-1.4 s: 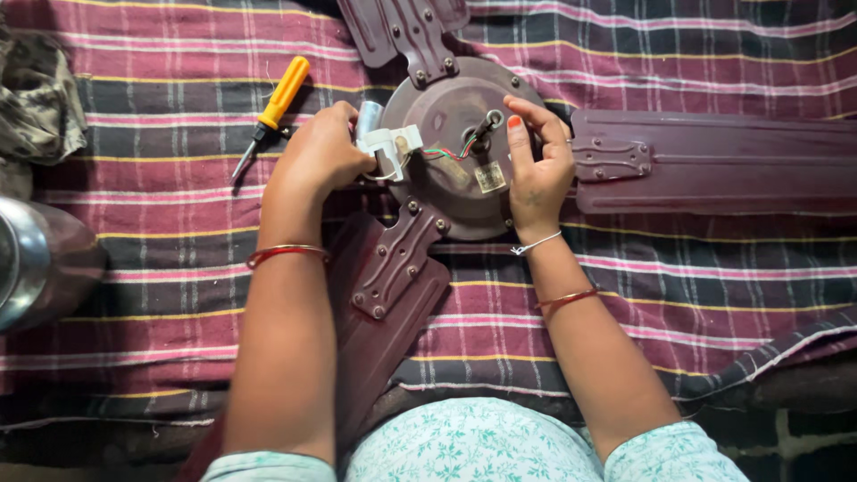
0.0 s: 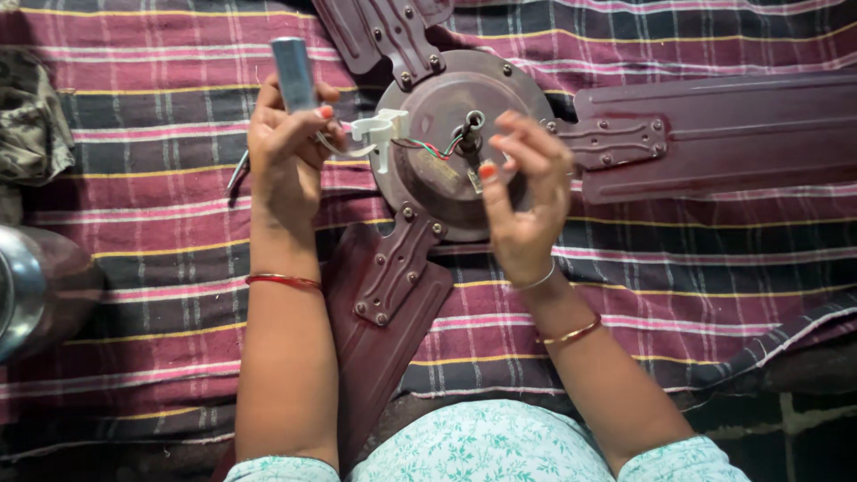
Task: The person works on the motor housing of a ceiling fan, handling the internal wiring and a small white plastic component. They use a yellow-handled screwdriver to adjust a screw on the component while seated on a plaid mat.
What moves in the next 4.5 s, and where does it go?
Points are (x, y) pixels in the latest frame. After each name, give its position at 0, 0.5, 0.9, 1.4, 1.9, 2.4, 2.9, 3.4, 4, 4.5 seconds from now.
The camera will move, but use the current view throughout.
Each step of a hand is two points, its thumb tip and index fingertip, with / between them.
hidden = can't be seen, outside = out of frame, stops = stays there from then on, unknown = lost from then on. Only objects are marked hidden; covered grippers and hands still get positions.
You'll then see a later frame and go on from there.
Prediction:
silver-blue cylindrical capacitor: (295, 75) (403, 142) (380, 146) (384, 102) (473, 130) (462, 143) (464, 156) (424, 117) (454, 162) (460, 146)
white plastic capacitor bracket: (376, 134) (436, 214) (521, 148) (547, 121) (512, 131) (495, 130) (493, 139) (490, 177) (456, 199) (474, 184)
left hand: (320, 109)/(305, 66) (393, 117)/(425, 95) (368, 116)/(370, 84) (403, 120)/(381, 67) (491, 167)/(484, 84) (484, 163)/(466, 126) (472, 182)/(465, 128) (427, 151)/(424, 87) (454, 153)/(458, 119) (455, 139)/(449, 109)
right hand: (487, 171)/(496, 151) (440, 216)/(442, 149) (512, 151)/(494, 136) (542, 131)/(522, 107) (505, 147)/(505, 118) (482, 148)/(498, 108) (489, 151)/(490, 127) (497, 177)/(489, 158) (478, 186)/(475, 170) (489, 164)/(491, 134)

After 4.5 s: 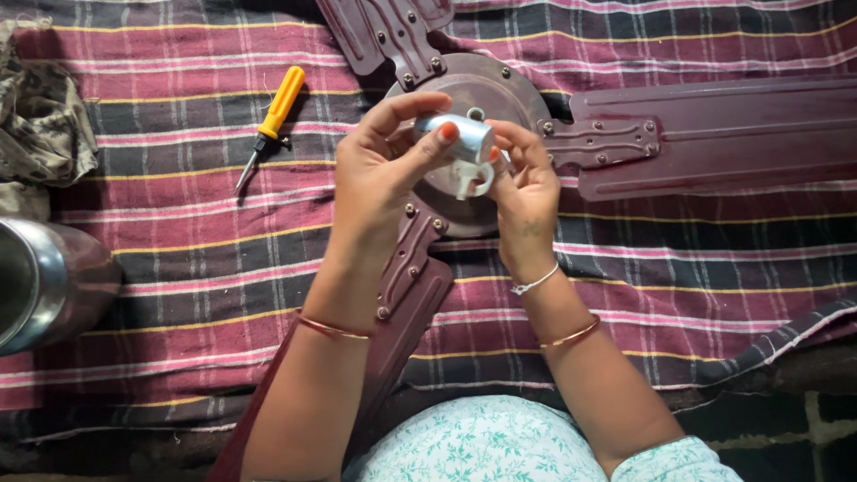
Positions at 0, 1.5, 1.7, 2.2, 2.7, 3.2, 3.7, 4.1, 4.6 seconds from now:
silver-blue cylindrical capacitor: (455, 137) (447, 158) (452, 154) (458, 158) (469, 150) (481, 146) (465, 167) (469, 168) (549, 143)
white plastic capacitor bracket: (470, 177) (456, 195) (462, 191) (463, 193) (477, 183) (494, 169) (479, 173) (474, 172) (529, 150)
left hand: (449, 130)/(443, 99) (464, 145)/(452, 121) (473, 147)/(452, 115) (481, 157)/(463, 121) (476, 153)/(461, 118) (474, 151)/(468, 115) (449, 177)/(465, 143) (459, 172)/(467, 147) (448, 149)/(456, 100)
right hand: (488, 154)/(490, 123) (443, 201)/(443, 154) (439, 204)/(445, 162) (437, 211)/(453, 128) (456, 193)/(485, 147) (482, 182)/(511, 138) (481, 199)/(477, 142) (468, 196)/(461, 138) (535, 173)/(551, 109)

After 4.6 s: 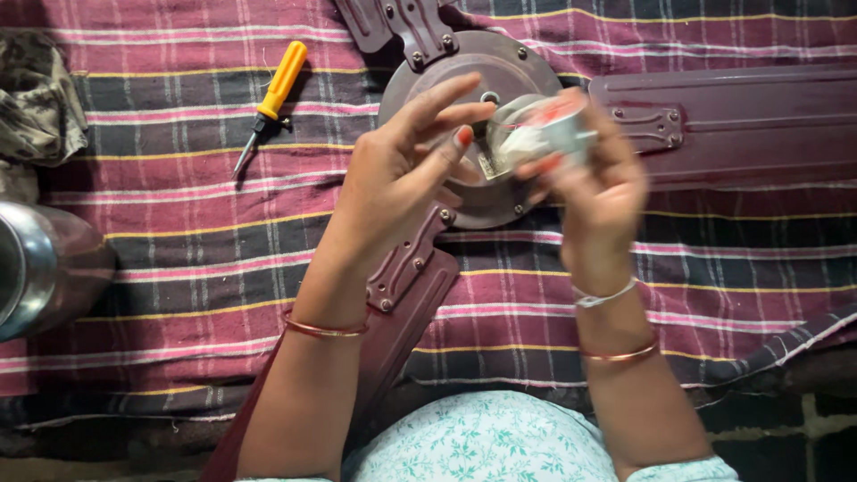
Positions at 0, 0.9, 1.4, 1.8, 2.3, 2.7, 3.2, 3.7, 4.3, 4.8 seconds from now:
silver-blue cylindrical capacitor: (565, 133) (579, 160) (582, 142) (570, 141) (569, 132) (561, 140) (560, 144) (587, 112) (536, 57) (482, 60)
white plastic capacitor bracket: (544, 139) (552, 170) (557, 157) (556, 155) (549, 137) (541, 138) (540, 135) (559, 124) (503, 84) (463, 89)
left hand: (459, 138)/(468, 85) (531, 155)/(535, 139) (542, 191)/(536, 100) (536, 178)/(536, 110) (518, 154)/(518, 117) (512, 157)/(513, 119) (509, 156)/(506, 117) (518, 176)/(525, 128) (463, 127)/(472, 110) (439, 120)/(438, 82)
right hand: (549, 165)/(568, 96) (591, 163)/(584, 117) (609, 120)/(595, 92) (680, 126)/(582, 95) (507, 194)/(593, 70) (513, 203)/(596, 71) (507, 198)/(599, 72) (583, 143)/(592, 100) (541, 92)/(540, 42) (503, 79)/(504, 17)

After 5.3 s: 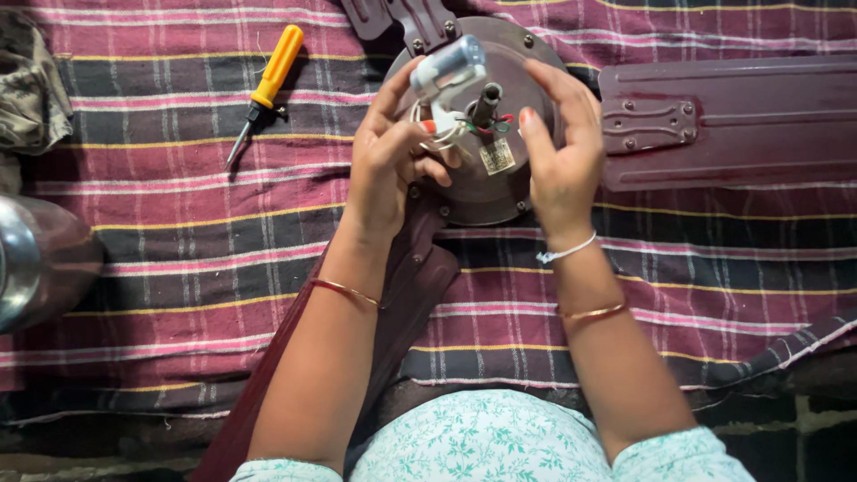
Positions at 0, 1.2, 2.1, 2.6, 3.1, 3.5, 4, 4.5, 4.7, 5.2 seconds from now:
silver-blue cylindrical capacitor: (449, 68) (465, 55) (464, 63) (461, 62) (463, 61) (455, 70) (459, 90) (463, 78) stops
white plastic capacitor bracket: (445, 96) (480, 83) (479, 87) (476, 85) (478, 84) (470, 89) (473, 115) (479, 105) (486, 102) (491, 98)
left hand: (423, 128)/(423, 61) (453, 66)/(432, 67) (448, 76)/(437, 80) (443, 75)/(432, 79) (445, 76)/(434, 81) (443, 88)/(431, 94) (464, 114)/(441, 108) (468, 103)/(454, 85) (474, 101)/(455, 81) (476, 95)/(454, 90)
right hand: (526, 113)/(535, 65) (513, 108)/(498, 68) (487, 98)/(504, 69) (499, 99)/(494, 65) (494, 95)/(494, 62) (512, 88)/(498, 67) (490, 124)/(494, 65) (490, 119)/(499, 66) (491, 115)/(498, 68) (494, 119)/(492, 73)

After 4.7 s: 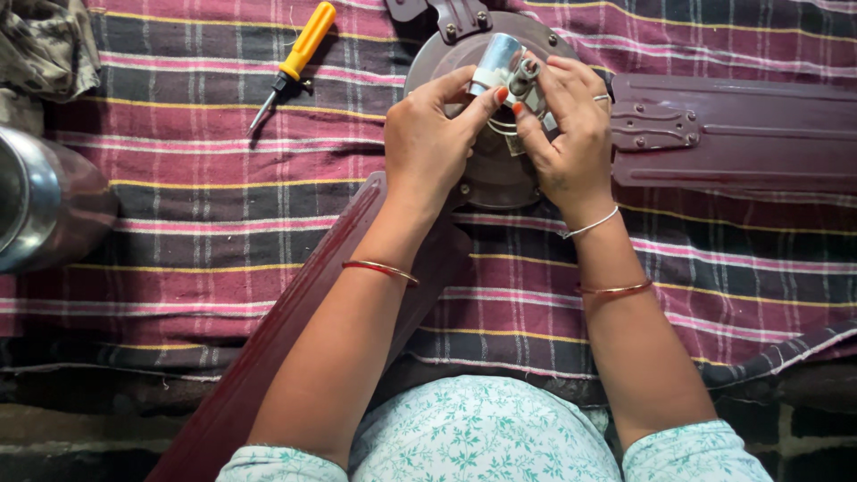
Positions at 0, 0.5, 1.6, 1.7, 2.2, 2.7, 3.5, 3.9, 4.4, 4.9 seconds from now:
small dark screw: (308, 84) (308, 84) (308, 84) (321, 87) (394, 101) (486, 118) (497, 120) stops
left hand: (500, 90)/(481, 68) (503, 83)/(479, 78) (449, 44)/(434, 48) (371, 51)/(356, 49) (290, 73)/(291, 73) (485, 121)/(490, 108) (487, 128)/(493, 119) (490, 127)/(497, 116) stops
right hand: (515, 107)/(526, 59) (517, 111)/(519, 64) (514, 110)/(517, 57) (516, 109)/(517, 56) (513, 110)/(514, 54) (516, 113)/(520, 54) (498, 128)/(525, 42) (507, 120)/(530, 31) (509, 123)/(527, 27) (505, 130)/(528, 29)

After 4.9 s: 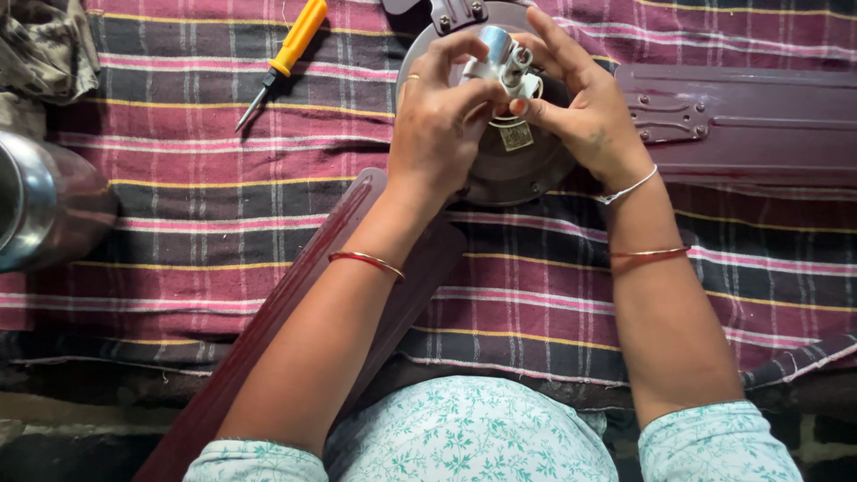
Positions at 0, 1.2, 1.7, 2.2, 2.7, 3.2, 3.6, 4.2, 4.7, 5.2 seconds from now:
silver-blue cylindrical capacitor: (489, 51) (479, 62) (478, 65) (484, 65) (486, 65) (482, 70) (488, 67) (489, 56) (499, 48) (510, 47)
white plastic capacitor bracket: (514, 80) (502, 95) (503, 100) (507, 98) (510, 101) (509, 102) (513, 101) (498, 91) (496, 85) (502, 84)
left hand: (497, 107)/(499, 96) (483, 114)/(487, 95) (487, 119)/(490, 99) (490, 118)/(495, 95) (489, 115)/(500, 74) (498, 111)/(494, 84) (496, 111)/(497, 91) (480, 102)/(483, 87) (480, 111)/(478, 95) (483, 111)/(485, 89)
right hand: (508, 113)/(530, 10) (507, 118)/(521, 67) (516, 115)/(525, 72) (517, 119)/(527, 82) (517, 120)/(529, 85) (519, 123)/(529, 85) (518, 124)/(535, 81) (520, 118)/(528, 69) (509, 120)/(527, 77) (513, 125)/(535, 80)

